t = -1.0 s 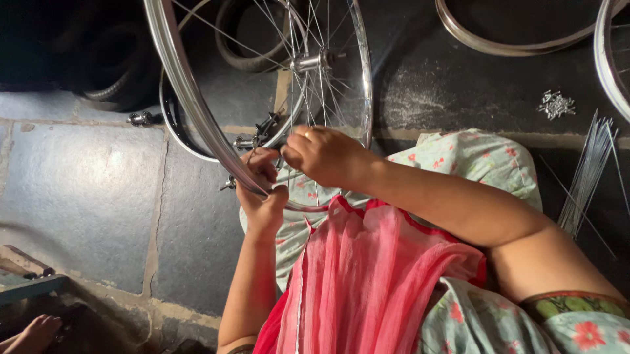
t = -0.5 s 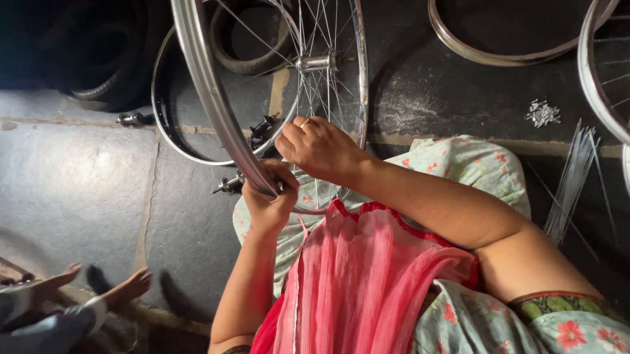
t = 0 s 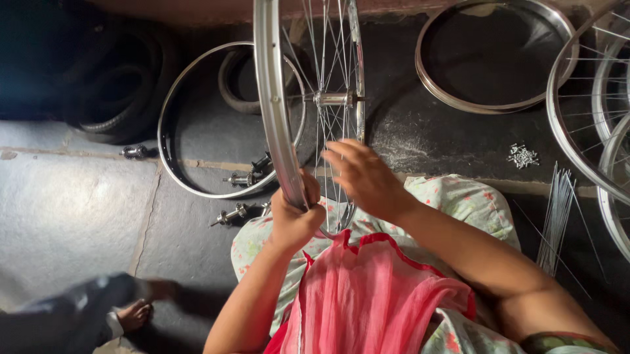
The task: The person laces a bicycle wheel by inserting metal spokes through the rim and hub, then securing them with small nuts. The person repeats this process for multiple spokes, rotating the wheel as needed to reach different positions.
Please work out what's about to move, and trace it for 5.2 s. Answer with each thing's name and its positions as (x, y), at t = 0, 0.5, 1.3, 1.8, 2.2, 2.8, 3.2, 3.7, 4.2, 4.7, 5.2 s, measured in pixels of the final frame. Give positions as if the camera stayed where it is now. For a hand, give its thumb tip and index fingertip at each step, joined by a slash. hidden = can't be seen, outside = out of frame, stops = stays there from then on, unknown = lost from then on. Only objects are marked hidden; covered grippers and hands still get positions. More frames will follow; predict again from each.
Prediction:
silver spoked bicycle wheel: (315, 103) (321, 70) (339, 52) (343, 50) (349, 50) (365, 59) (377, 59) (391, 95) (394, 96) stops
left hand: (318, 208)/(310, 202) (282, 116)/(277, 98) (285, 76)/(283, 76) (300, 77)/(299, 71) (310, 79)/(308, 73) (342, 87)/(335, 84) (387, 96)/(379, 84) (430, 170)/(428, 160) (427, 177)/(428, 175) (418, 153)/(423, 156) (422, 151)/(429, 150)
right hand: (340, 179)/(332, 156) (539, 224)/(565, 220) (546, 195)/(553, 190) (512, 150)/(509, 146) (523, 151)/(522, 148) (530, 156)/(529, 153) (445, 185)/(445, 177) (403, 227)/(404, 223) (408, 238)/(409, 233) (476, 207)/(476, 201) (451, 165)/(447, 154)

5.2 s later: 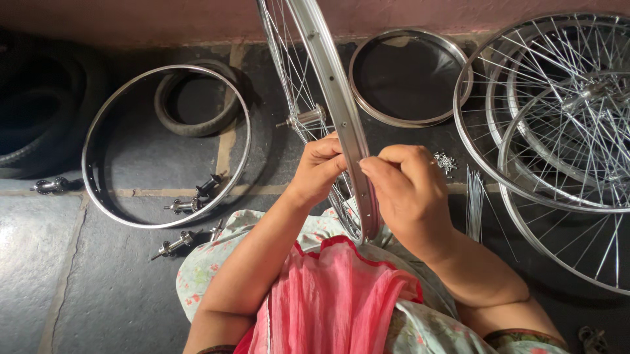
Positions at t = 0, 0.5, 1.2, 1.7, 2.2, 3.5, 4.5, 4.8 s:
silver spoked bicycle wheel: (323, 116) (320, 115) (321, 115) (320, 114) (317, 112) (310, 111) stops
left hand: (352, 159)/(358, 158) (352, 159)/(357, 158) (353, 160)/(360, 162) (353, 161)/(360, 158) (353, 159)/(359, 158) (340, 163)/(345, 156) (346, 164)/(353, 159) (344, 158)/(353, 160)
right hand: (372, 168)/(366, 159) (358, 166)/(359, 158) (373, 165)/(378, 160) (364, 163)/(366, 158) (364, 166)/(359, 159) (350, 172)/(351, 161) (349, 193)/(364, 169) (342, 217)/(367, 194)

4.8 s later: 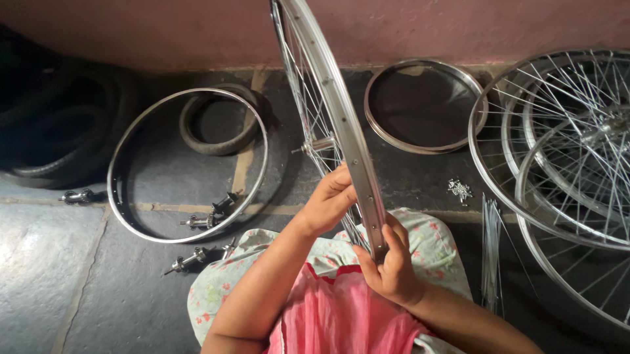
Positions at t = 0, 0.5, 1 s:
left hand: (363, 187)/(372, 190) (361, 194)/(367, 197) (352, 195)/(365, 183)

